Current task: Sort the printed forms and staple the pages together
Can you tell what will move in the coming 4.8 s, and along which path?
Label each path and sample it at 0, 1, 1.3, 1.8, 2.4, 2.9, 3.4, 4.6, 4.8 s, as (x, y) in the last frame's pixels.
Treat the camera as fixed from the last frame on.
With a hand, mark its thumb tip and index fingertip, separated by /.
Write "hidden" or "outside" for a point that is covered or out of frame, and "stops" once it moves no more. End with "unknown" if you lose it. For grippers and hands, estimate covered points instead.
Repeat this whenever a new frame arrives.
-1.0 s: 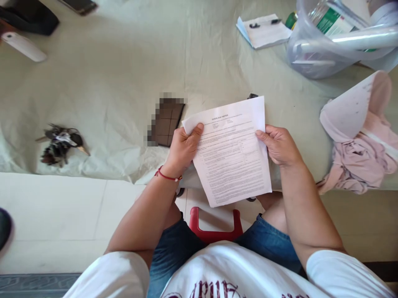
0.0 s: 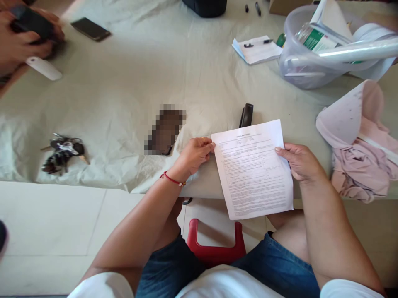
white printed text pages: (254, 171) (263, 173) (265, 172) (265, 171) (261, 174) (257, 172) (257, 173) (247, 155) (241, 145)
left hand: (217, 143)/(216, 149) (227, 145)/(225, 148) (227, 144)/(229, 148) (233, 146)/(229, 151) (231, 151)/(233, 155) (230, 150)/(231, 154) (229, 150)/(230, 155) (219, 137)/(218, 140) (209, 127)/(208, 129)
right hand: (271, 148)/(271, 148) (280, 154)/(281, 153) (283, 153)/(284, 152) (283, 151)/(287, 150) (294, 138)/(297, 128) (258, 139)/(240, 121) (257, 143)/(240, 125) (304, 122)/(290, 130) (287, 126)/(272, 138)

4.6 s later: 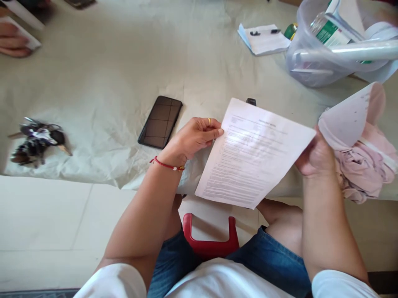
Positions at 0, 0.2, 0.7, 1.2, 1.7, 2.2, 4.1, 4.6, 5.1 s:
white printed text pages: (250, 153) (245, 142) (255, 129) (254, 129) (252, 129) (252, 130) (242, 131) (241, 134) hidden
left hand: (222, 133)/(221, 135) (212, 121)/(212, 123) (221, 123)/(220, 134) (220, 134)/(216, 142) (219, 135)/(213, 142) (218, 134)/(213, 142) (223, 121)/(226, 129) (223, 118)/(223, 135) unknown
right hand: (310, 122)/(295, 129) (295, 125)/(276, 136) (276, 131)/(277, 129) (274, 130)/(276, 127) stops

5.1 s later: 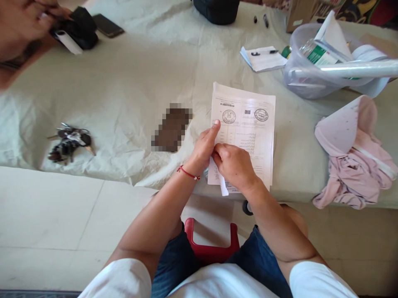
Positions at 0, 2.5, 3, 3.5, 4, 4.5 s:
white printed text pages: hidden (235, 143) (245, 140) (249, 140) (251, 137) (244, 136)
printed form with oval stamps: (244, 139) (238, 145) (247, 143) (250, 146) (252, 144) (246, 143)
right hand: (214, 152)/(215, 160) (255, 141)/(256, 138) (267, 139)/(266, 136) (271, 141)/(266, 137) (272, 140)/(268, 135) (263, 144)/(264, 139)

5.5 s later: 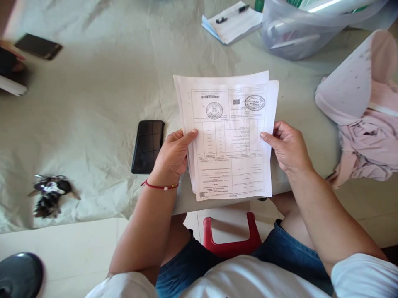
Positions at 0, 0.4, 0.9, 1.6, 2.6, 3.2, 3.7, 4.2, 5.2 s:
left hand: (204, 128)/(202, 132) (200, 126)/(198, 133) (199, 126)/(197, 131) (200, 124)/(198, 130) (196, 132)/(193, 135) (193, 134)/(190, 134) (196, 131)/(193, 128) (196, 135)/(193, 133) (194, 133)/(192, 131)

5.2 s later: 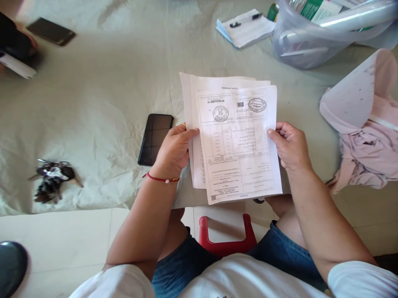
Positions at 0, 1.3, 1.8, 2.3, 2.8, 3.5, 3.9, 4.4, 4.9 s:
white printed text pages: (228, 132) (229, 144) (225, 140) (227, 138) (227, 139) (223, 140) (229, 143) (231, 141) (228, 136)
printed form with oval stamps: (239, 143) (276, 135) (245, 143) (251, 140) (292, 115) (253, 150) (261, 142) (266, 136) (276, 134)
left hand: (204, 129)/(203, 128) (222, 136)/(217, 136) (207, 132)/(207, 133) (214, 133)/(213, 131) (213, 134)/(214, 130) (221, 134)/(219, 133) (215, 141)/(205, 123) (215, 128)/(215, 138) (210, 130)/(204, 135)
right hand: (264, 130)/(266, 130) (234, 137)/(233, 157) (287, 106)/(292, 99) (267, 131)/(270, 128) (309, 115)/(319, 115) (267, 136)/(272, 130) (275, 132)/(282, 124) (279, 128)/(286, 120) (287, 127)/(291, 120)

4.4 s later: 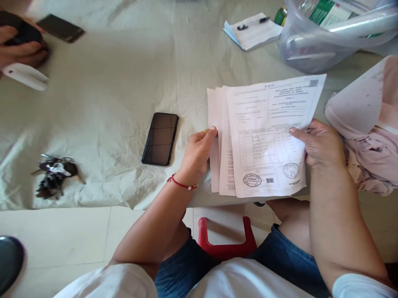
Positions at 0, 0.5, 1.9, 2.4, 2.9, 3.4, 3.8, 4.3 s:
white printed text pages: (236, 142) (233, 137) (234, 134) (232, 133) (232, 132) (228, 130) (231, 132) (233, 134)
printed form with oval stamps: (271, 138) (281, 137) (272, 133) (290, 120) (289, 114) (284, 115) (282, 116) (274, 120)
left hand: (221, 129)/(221, 139) (215, 130)/(210, 136) (220, 136)/(214, 138) (218, 136)/(210, 137) unknown
right hand: (285, 132)/(292, 124) (293, 131)/(297, 123) (284, 134)/(288, 125) (302, 125)/(306, 116) (302, 121)/(310, 114) (299, 122)/(304, 115) (297, 123)/(301, 114) (288, 121)/(293, 114)

